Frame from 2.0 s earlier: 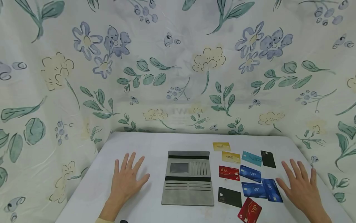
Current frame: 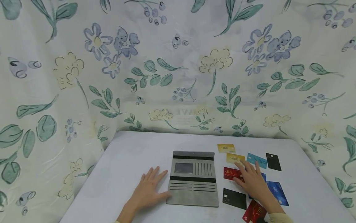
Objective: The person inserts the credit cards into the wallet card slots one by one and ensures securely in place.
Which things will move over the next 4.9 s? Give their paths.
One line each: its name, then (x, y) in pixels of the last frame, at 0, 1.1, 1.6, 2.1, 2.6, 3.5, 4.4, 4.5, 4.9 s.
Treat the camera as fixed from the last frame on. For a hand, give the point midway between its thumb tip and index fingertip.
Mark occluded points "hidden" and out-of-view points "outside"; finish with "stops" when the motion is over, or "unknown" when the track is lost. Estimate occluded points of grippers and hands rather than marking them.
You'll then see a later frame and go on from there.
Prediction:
red VIP card: (233, 174) (233, 174) (232, 174) (233, 174) (231, 172) (214, 165) (195, 172) (193, 171) (187, 173)
right hand: (224, 169) (222, 174) (222, 172) (223, 169) (222, 166) (205, 159) (188, 165) (186, 165) (181, 167)

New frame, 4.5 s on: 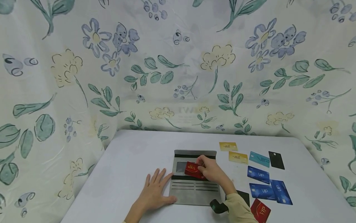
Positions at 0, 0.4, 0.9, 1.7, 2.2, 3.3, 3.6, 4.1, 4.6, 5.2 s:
red VIP card: (195, 170) (189, 172) (186, 175) (183, 177) (182, 177) (182, 180) stops
right hand: (188, 164) (182, 166) (179, 169) (176, 170) (176, 170) (176, 178) (176, 179) (176, 180) (175, 179) (184, 177)

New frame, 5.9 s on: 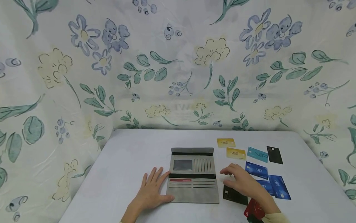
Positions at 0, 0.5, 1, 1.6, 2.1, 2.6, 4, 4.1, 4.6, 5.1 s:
red VIP card: (255, 210) (255, 210) (256, 210) (254, 210) (252, 208) (253, 205) (252, 200) (251, 198) (242, 190) (235, 184)
right hand: (212, 176) (231, 191) (243, 205) (242, 207) (240, 206) (240, 202) (241, 191) (241, 189) (232, 182) (226, 176)

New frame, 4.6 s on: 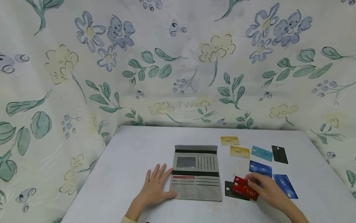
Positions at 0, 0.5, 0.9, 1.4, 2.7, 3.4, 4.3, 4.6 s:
red VIP card: (245, 188) (239, 182) (227, 179) (213, 171) (189, 174) (187, 177) (184, 177) (184, 177)
right hand: (236, 180) (229, 175) (218, 172) (205, 163) (180, 167) (177, 170) (174, 170) (174, 170)

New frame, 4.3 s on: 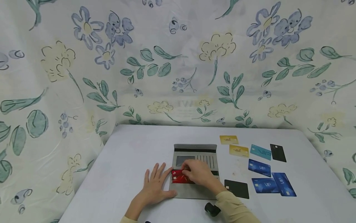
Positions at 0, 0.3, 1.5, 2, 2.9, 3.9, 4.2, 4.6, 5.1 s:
right hand: (174, 170) (174, 169) (174, 174) (173, 176) (173, 177) (173, 180) (174, 180) (179, 180) (193, 170)

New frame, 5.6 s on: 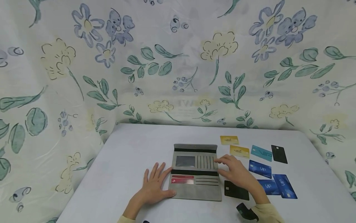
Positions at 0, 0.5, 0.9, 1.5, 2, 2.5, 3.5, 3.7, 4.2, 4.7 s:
blue VIP card: (260, 169) (260, 169) (260, 169) (260, 168) (260, 168) (261, 166) (262, 165) (260, 163) (251, 160) (237, 160)
right hand: (207, 164) (231, 154) (243, 156) (250, 165) (251, 165) (251, 164) (254, 160) (251, 158) (242, 155) (228, 155)

